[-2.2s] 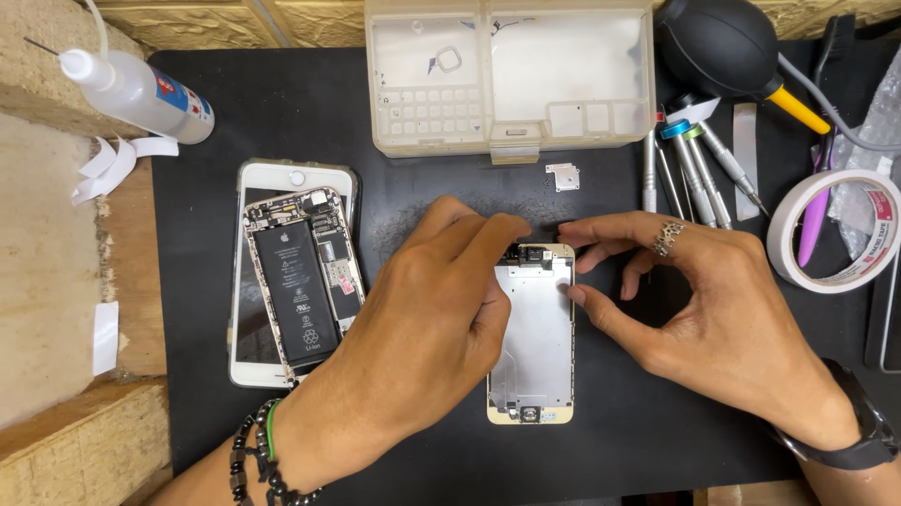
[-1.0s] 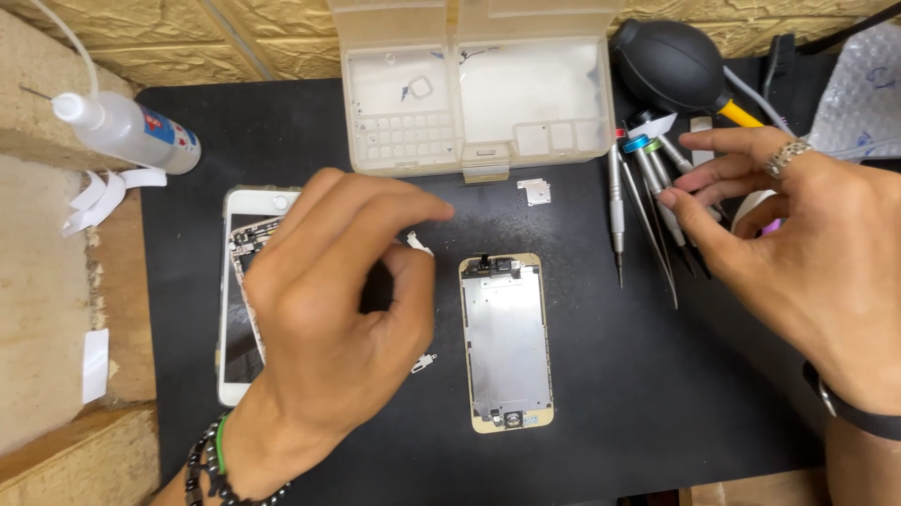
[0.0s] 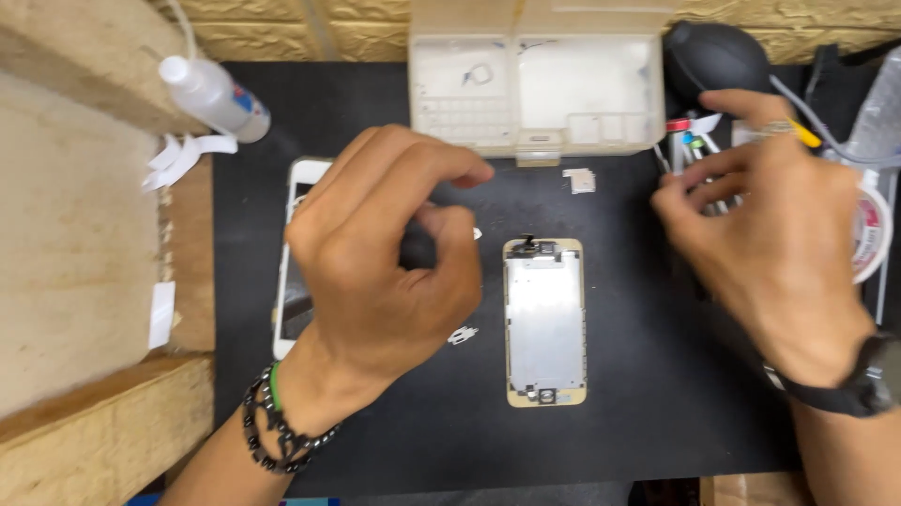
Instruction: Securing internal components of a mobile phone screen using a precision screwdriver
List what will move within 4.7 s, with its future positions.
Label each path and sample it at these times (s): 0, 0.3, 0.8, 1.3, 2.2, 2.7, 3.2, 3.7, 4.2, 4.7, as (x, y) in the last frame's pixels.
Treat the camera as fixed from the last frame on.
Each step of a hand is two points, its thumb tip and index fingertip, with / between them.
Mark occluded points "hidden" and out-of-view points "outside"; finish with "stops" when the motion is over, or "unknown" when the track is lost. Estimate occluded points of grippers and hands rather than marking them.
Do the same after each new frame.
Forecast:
silver precision screwdriver with red cap: (677, 176) (731, 198) (708, 225) (559, 243) (648, 232) (766, 230) (757, 239) (744, 239) (741, 239) (750, 232)
left hand: (417, 206)/(476, 186) (415, 213)/(475, 188) (403, 207)/(458, 180) (402, 261)/(483, 160) (482, 218)/(495, 204) (572, 272)/(568, 245) (586, 272)/(586, 254) (582, 270)/(582, 259) (579, 265)/(582, 256) (548, 250)/(562, 231)
right hand: (678, 187)/(707, 100) (727, 185)/(796, 117) (697, 231)/(757, 202) (557, 244)/(635, 209) (635, 227)/(709, 187) (732, 214)/(734, 234) (723, 226)/(795, 214) (712, 225)/(801, 199) (692, 228)/(877, 190) (719, 220)/(881, 188)

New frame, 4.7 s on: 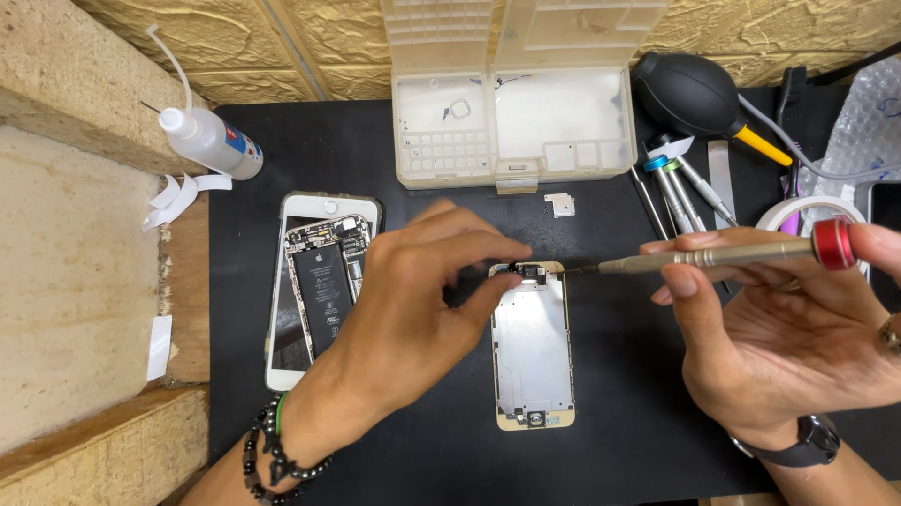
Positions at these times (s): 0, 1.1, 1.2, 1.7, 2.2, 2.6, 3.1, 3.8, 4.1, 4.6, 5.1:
silver precision screwdriver with red cap: (704, 259) (641, 248) (634, 248) (626, 250) (620, 254) (604, 260) (585, 247) (597, 249) (596, 252) (583, 248) (584, 250)
left hand: (521, 276)/(531, 259) (528, 268)/(517, 265) (527, 266)/(517, 264) (525, 259)/(514, 269) (520, 266)/(519, 266) (515, 272)/(518, 268) (508, 297)/(521, 266) (507, 294)/(518, 269) (506, 298)/(517, 267) (517, 283)/(518, 267) (520, 284)/(518, 270)
right hand: (682, 245)/(824, 214) (619, 245)/(726, 225) (612, 252)/(719, 229) (609, 255)/(697, 233) (597, 260)/(689, 233) (587, 279)/(649, 247) (574, 259)/(634, 228) (556, 269)/(652, 216) (557, 270)/(648, 223) (580, 255)/(630, 216) (564, 274)/(623, 228)

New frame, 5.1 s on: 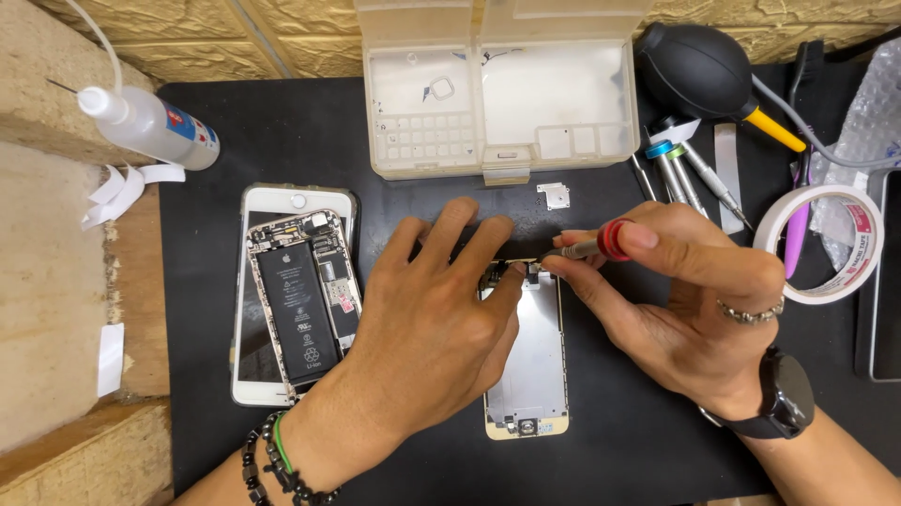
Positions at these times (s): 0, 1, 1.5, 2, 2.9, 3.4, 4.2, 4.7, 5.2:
silver precision screwdriver with red cap: (580, 250) (675, 261) (507, 330) (526, 322) (576, 278) (655, 200) (662, 202) stops
left hand: (510, 287)/(507, 270) (410, 232)/(447, 216) (354, 228)/(372, 250) (355, 222)/(373, 253) (369, 239)/(426, 227) (495, 294)/(522, 243) (537, 262)/(522, 266) (525, 254)/(521, 270) (537, 261)/(516, 278)
right hand: (558, 275)/(626, 228) (628, 236)/(797, 262) (468, 334)/(566, 341) (494, 322)/(560, 299) (558, 256)/(769, 309) (628, 189)/(771, 158) (633, 188)/(782, 155) (632, 190)/(788, 173) (631, 193)/(792, 174)

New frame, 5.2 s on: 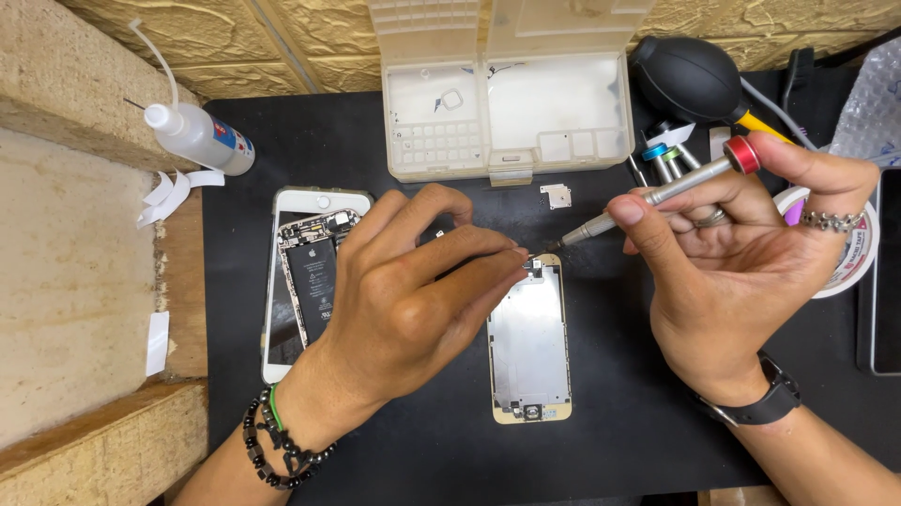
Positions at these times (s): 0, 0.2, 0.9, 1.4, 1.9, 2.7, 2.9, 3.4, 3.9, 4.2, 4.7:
silver precision screwdriver with red cap: (652, 198) (647, 201) (658, 204) (645, 206) (643, 204) (657, 200) (656, 200) (658, 199) (667, 206) (688, 210) (684, 213)
left hand: (533, 246)/(514, 260) (525, 243)/(516, 260) (525, 243)/(508, 263) (525, 243)/(516, 257) (521, 238)/(523, 256) (528, 254)/(531, 260) (527, 254)/(532, 260) (529, 255)/(531, 257) (530, 257)/(533, 258) (531, 263)/(532, 265) (524, 266)/(531, 260)
right hand: (622, 188)/(762, 166) (620, 193)/(753, 155) (626, 192)/(768, 171) (610, 213)/(747, 160) (632, 207)/(763, 154) (636, 215)/(774, 141) (634, 216)/(775, 144) (636, 216)/(780, 147) (645, 220)/(803, 159) (660, 209)/(839, 165) (659, 211)/(832, 172)

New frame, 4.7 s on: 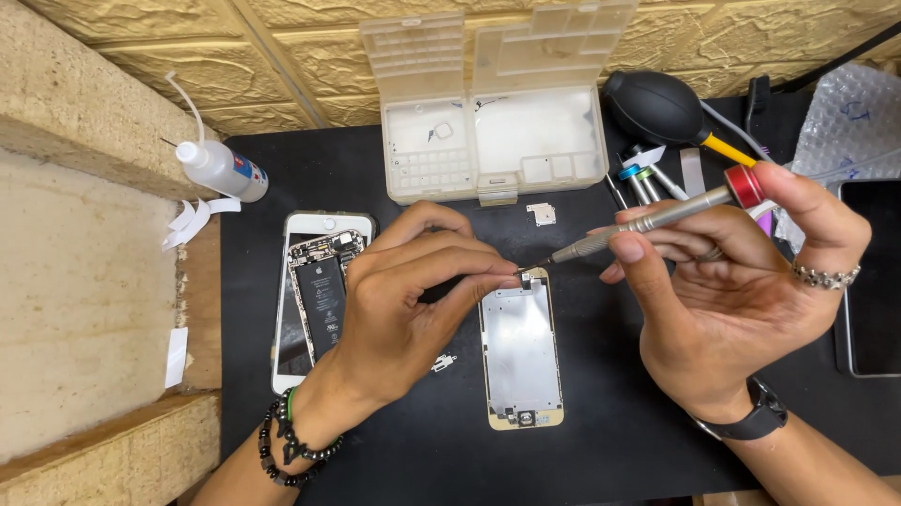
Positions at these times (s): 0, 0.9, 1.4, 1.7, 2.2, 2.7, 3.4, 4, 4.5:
silver precision screwdriver with red cap: (645, 224) (645, 224) (592, 233) (566, 245) (554, 253) (547, 259) (533, 260) (534, 257) (531, 280)
left hand: (507, 273)/(514, 269) (516, 281)/(512, 269) (487, 304)/(499, 254) (492, 319)/(492, 259) (492, 322)/(487, 265) (494, 322)/(486, 262) (492, 322)/(487, 269) (489, 321)/(487, 245) (490, 325)/(493, 240)
right hand: (626, 223)/(759, 185) (624, 222)/(753, 188) (578, 234)/(647, 205) (550, 254)/(614, 223) (545, 256)/(609, 241) (533, 264)/(589, 249) (521, 272)/(571, 248) (522, 270)/(565, 242) (504, 288)/(534, 287)

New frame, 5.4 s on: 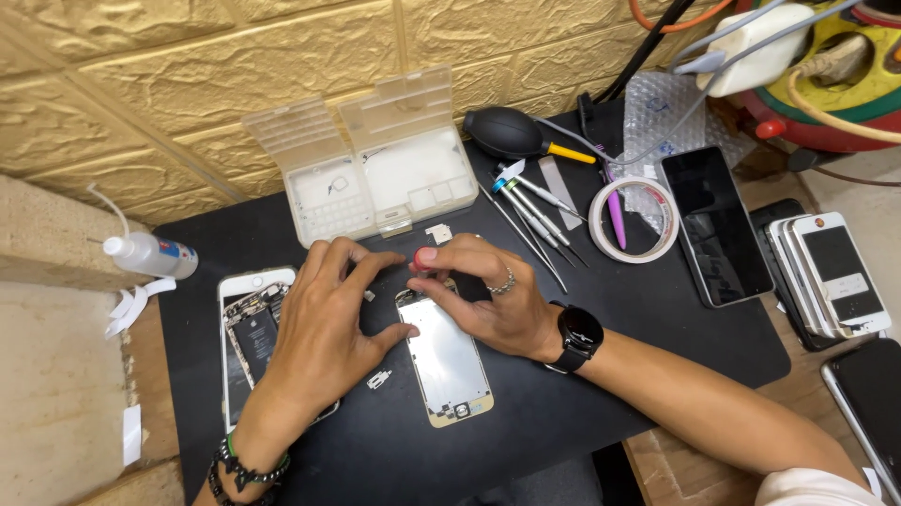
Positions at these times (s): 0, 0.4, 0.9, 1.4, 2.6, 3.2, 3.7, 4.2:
silver precision screwdriver with red cap: (420, 270) (422, 275) (425, 266) (456, 251) (414, 322) (495, 210) (479, 215) (478, 216)
left hand: (420, 332)/(398, 260) (419, 335)/(394, 261) (417, 332)/(393, 263) (393, 304)/(377, 253) (316, 253)/(307, 251) (367, 297)/(369, 256) (411, 293)/(416, 282) (404, 304)/(409, 286)
right hand: (411, 287)/(431, 257) (415, 290)/(429, 255) (425, 273)/(433, 243) (445, 252)/(483, 218) (401, 336)/(439, 299) (480, 204)/(538, 152) (467, 209)/(518, 167) (466, 210)/(517, 168)

